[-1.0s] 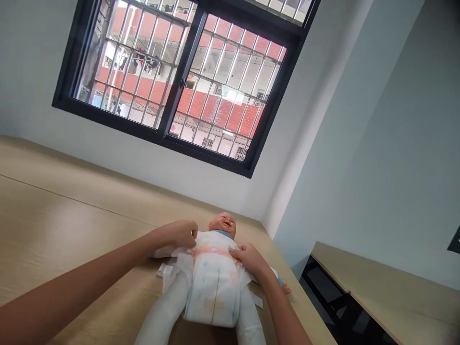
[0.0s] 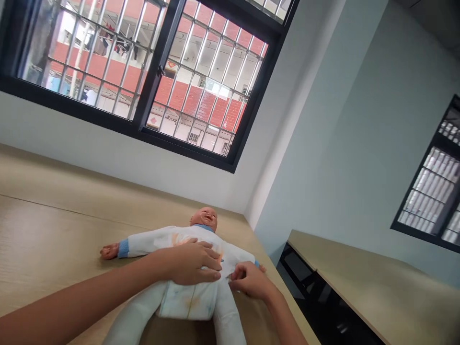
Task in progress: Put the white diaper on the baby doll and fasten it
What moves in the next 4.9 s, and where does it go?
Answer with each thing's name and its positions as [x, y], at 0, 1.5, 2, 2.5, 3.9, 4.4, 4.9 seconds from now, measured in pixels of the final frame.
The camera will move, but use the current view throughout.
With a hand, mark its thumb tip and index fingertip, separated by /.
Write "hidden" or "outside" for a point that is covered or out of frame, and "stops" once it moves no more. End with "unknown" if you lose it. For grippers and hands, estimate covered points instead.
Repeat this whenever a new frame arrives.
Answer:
left hand: [219, 277]/[219, 283] [220, 280]/[210, 285] [224, 282]/[215, 287] unknown
right hand: [232, 286]/[235, 285] [233, 278]/[239, 272] [233, 277]/[239, 271] [233, 268]/[238, 263] unknown

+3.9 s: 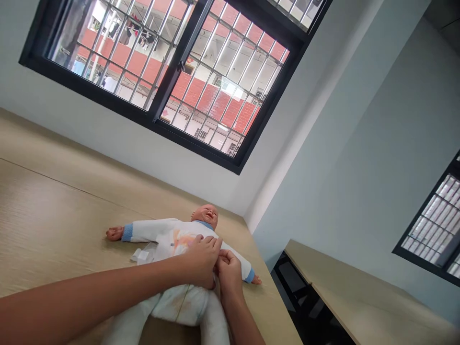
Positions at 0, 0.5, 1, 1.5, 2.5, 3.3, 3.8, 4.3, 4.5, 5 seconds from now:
white printed diaper: [183, 286] [183, 283] [190, 277] [184, 275] [178, 268] [178, 268] [176, 270] [184, 268] [187, 272] [187, 276]
left hand: [210, 282]/[220, 255] [209, 275]/[224, 242] [174, 242]/[177, 238] [139, 261]/[147, 248] [152, 235]/[157, 241] [134, 249]/[140, 248] [157, 240]/[160, 238] [174, 238]/[174, 240] [175, 240]/[174, 241] [177, 258]/[177, 246]

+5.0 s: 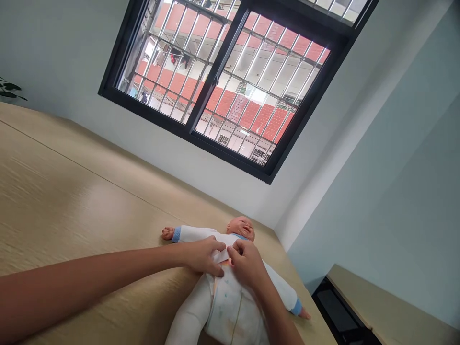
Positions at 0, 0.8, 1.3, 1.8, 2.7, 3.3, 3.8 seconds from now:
left hand: [222, 276]/[220, 261] [220, 275]/[232, 279] [218, 275]/[237, 272] [217, 279]/[239, 272] [212, 276]/[219, 275] [213, 276]/[223, 280] [218, 273]/[224, 279]
right hand: [230, 249]/[234, 258] [237, 262]/[245, 269] [264, 273]/[268, 288] [257, 284]/[250, 280] [262, 301]/[266, 303] [261, 302]/[266, 307] [254, 298]/[265, 302]

